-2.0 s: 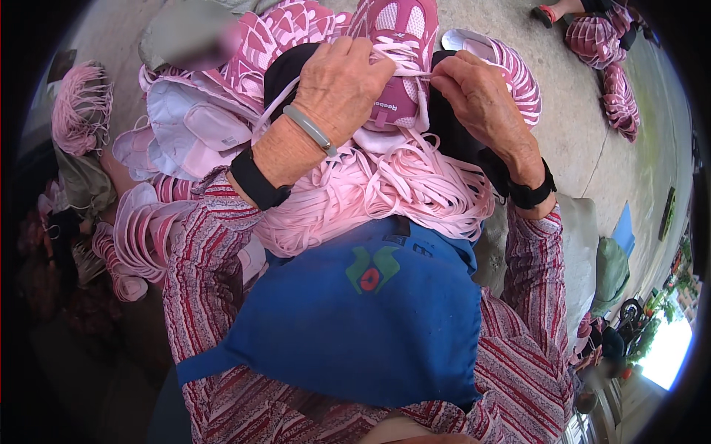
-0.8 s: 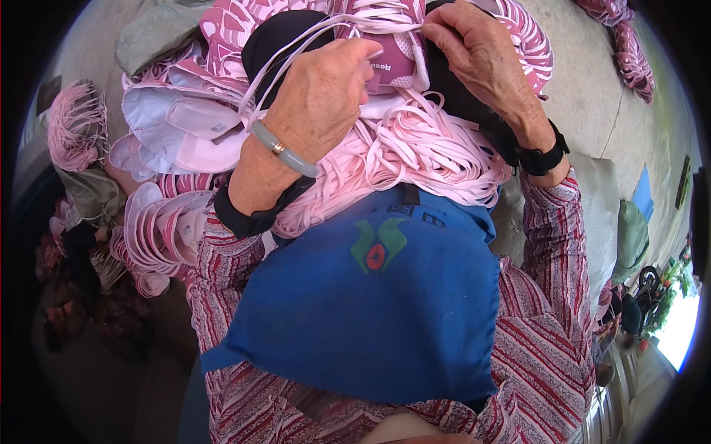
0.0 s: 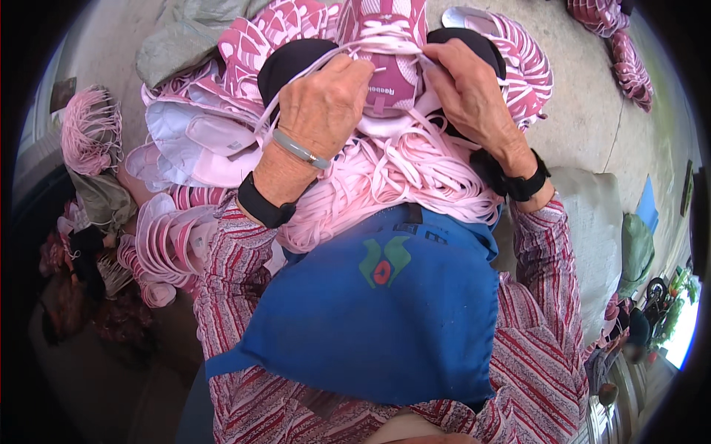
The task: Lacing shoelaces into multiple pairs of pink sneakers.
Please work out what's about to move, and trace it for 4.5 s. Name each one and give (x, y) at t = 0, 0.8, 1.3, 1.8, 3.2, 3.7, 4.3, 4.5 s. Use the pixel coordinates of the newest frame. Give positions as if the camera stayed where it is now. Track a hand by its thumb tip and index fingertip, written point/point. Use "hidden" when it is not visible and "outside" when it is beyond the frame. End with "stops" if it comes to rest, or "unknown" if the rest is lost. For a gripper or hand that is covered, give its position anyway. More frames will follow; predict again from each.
left hand: (368, 75)/(364, 76) (365, 64)/(370, 57) (364, 65)/(362, 61) (361, 64)/(364, 60) (375, 62)/(381, 47) (376, 67)/(380, 60) (381, 62)/(376, 57) (376, 59)/(374, 55)
right hand: (431, 68)/(426, 48) (408, 70)/(409, 59) (394, 156)/(393, 146) (424, 96)/(422, 85) (409, 70)/(411, 62) (411, 71)/(409, 60) (414, 74)/(418, 70) (415, 74)/(415, 68)

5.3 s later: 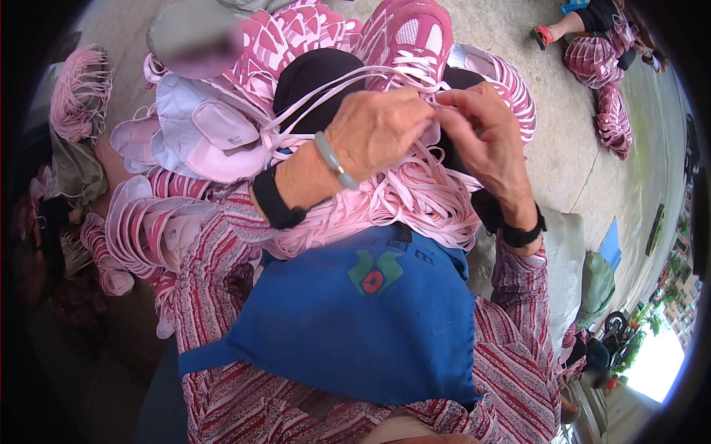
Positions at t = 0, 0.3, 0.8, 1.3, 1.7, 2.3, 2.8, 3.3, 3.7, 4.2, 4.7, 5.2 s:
pink shoelace: (409, 75) (415, 85) (416, 80) (404, 73) (400, 71) (398, 69) (396, 69) stops
left hand: (429, 128)/(434, 117) (526, 331)/(525, 325) (408, 157)/(411, 156) (385, 123)/(383, 138) (388, 113)/(387, 133) (384, 113)/(388, 130) (391, 113)/(394, 126) (391, 115)/(391, 127) (390, 119)/(395, 124) stops
right hand: (454, 109)/(449, 102) (478, 128)/(461, 104) (477, 132)/(469, 114) (427, 97)/(427, 88) (425, 94)/(424, 87) (416, 94)/(411, 86) (417, 91)/(412, 83) (416, 92)/(414, 81) (417, 104)/(401, 78) (409, 87)/(403, 76) (411, 90)/(410, 79) (403, 88)/(404, 80)

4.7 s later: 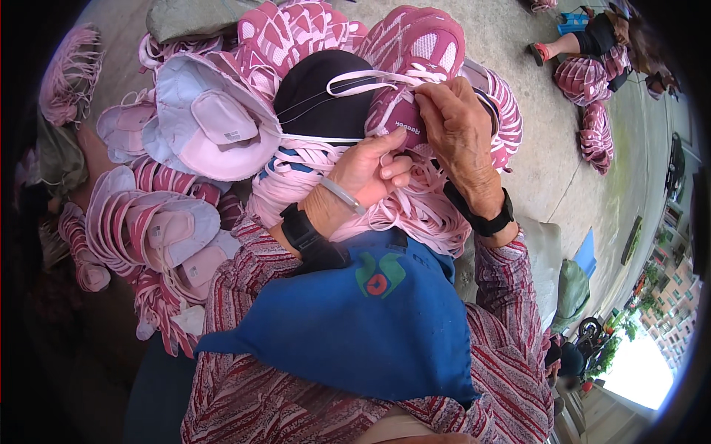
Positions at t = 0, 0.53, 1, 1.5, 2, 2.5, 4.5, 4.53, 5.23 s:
pink Reebok sneaker upper: (420, 77) (418, 77) (417, 77) (418, 76) (420, 83) (420, 83) (415, 96) (414, 97) (415, 109)
pink shoelace: (409, 79) (403, 81) (405, 82) (406, 81) (418, 87) (441, 125) (420, 89) (418, 90) (419, 97)
left hand: (396, 128)/(406, 135) (398, 130)/(405, 135) (402, 131)/(396, 140) (399, 130)/(403, 139) (390, 159)/(391, 160) (218, 133)/(261, 182) (390, 96)/(384, 79) (389, 97)/(383, 82) (407, 89)/(403, 79)
right hand: (422, 102)/(422, 91) (414, 99)/(414, 91) (412, 104)/(410, 94) (414, 103)/(413, 95) (330, 209)/(323, 205) (373, 213)/(386, 167) (441, 109)/(450, 99) (440, 111)/(451, 102) (439, 115)/(447, 110)

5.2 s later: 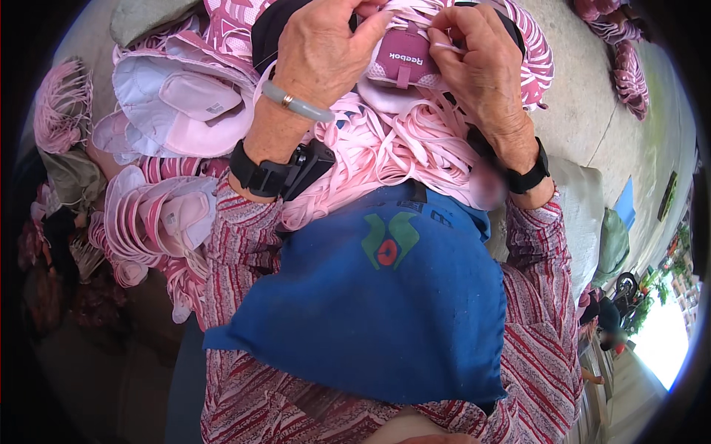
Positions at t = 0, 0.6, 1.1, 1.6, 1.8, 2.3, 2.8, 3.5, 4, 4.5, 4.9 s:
pink Reebok sneaker upper: (407, 30) (411, 34) (407, 35) (413, 43) (409, 41) (411, 41) (406, 40) (418, 26) (411, 26) (412, 22) (411, 19)
pink shoelace: (409, 16) (414, 21) (415, 23) (417, 26) (419, 27) (415, 30) (409, 28) (417, 16) (414, 23) (396, 20) (394, 22)
left hand: (389, 8)/outside (375, 8)/(358, 11) outside (389, 29)/(399, 10) (379, 20)/(394, 5) (366, 24)/(383, 16) (373, 52)/(364, 40) (396, 17)/(398, 15) outside unknown
right hand: (441, 34)/(448, 26) (442, 34)/(453, 30) (438, 48)/(446, 33) (446, 40)/(455, 27) (442, 48)/(446, 35) (438, 43)/(450, 28) (434, 47)/(436, 34) (446, 63)/(446, 48) (496, 91)/(495, 77) (437, 40)/(436, 27) (437, 35)/(436, 23)

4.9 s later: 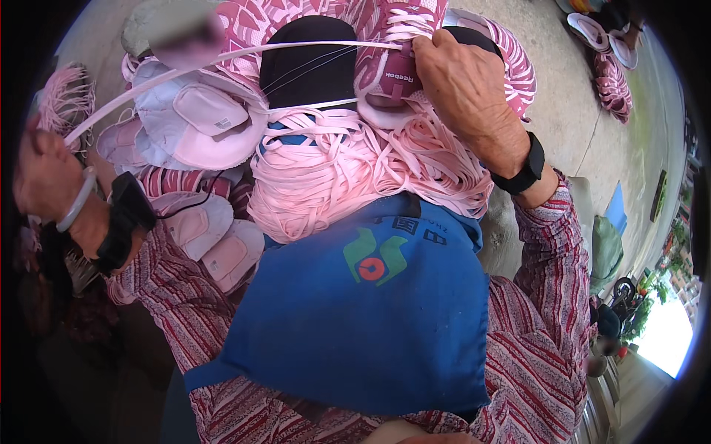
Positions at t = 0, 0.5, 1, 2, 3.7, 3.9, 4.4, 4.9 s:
pink Reebok sneaker upper: (403, 42) (395, 36) (423, 39) (413, 27) (404, 52) (398, 53) (403, 40) (403, 40)
pink shoelace: (389, 44) (394, 37) (412, 63) (418, 43) (400, 43) (389, 40) (395, 40) (403, 41)
right hand: (427, 56)/(426, 46) (428, 62)/(430, 78) (414, 93)/(419, 64) (446, 74)/(444, 61) (456, 49)/(453, 66) (427, 53)/(433, 50) (447, 56)/(449, 40) (496, 59)/(496, 48)

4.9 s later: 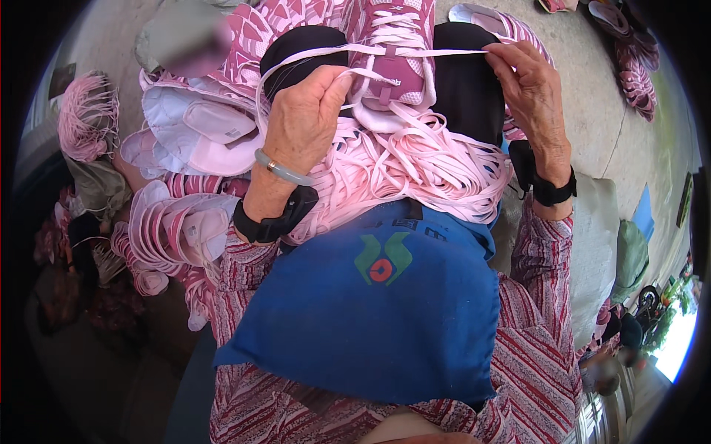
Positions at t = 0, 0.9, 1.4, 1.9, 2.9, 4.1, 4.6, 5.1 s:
pink Reebok sneaker upper: (393, 47) (393, 47) (393, 47) (393, 47) (393, 47) (391, 61) (395, 41) (398, 42)
pink shoelace: (394, 48) (390, 47) (392, 49) (395, 46) (399, 48) (381, 42) (395, 37) (397, 35)
left hand: (347, 77)/(349, 69) (343, 63)/(338, 53) (346, 57)/(340, 48) (359, 44)/(353, 39) (359, 48)/(353, 49) (345, 60)/(351, 45) (339, 61)/(353, 45) (356, 62)/(369, 46)
right hand: (493, 56)/(493, 45) (467, 89)/(470, 83) (464, 88)/(446, 76) (473, 82)/(461, 71) (452, 66)/(452, 57) (433, 53)/(442, 52) (444, 54)/(441, 46) (436, 60)/(437, 48)

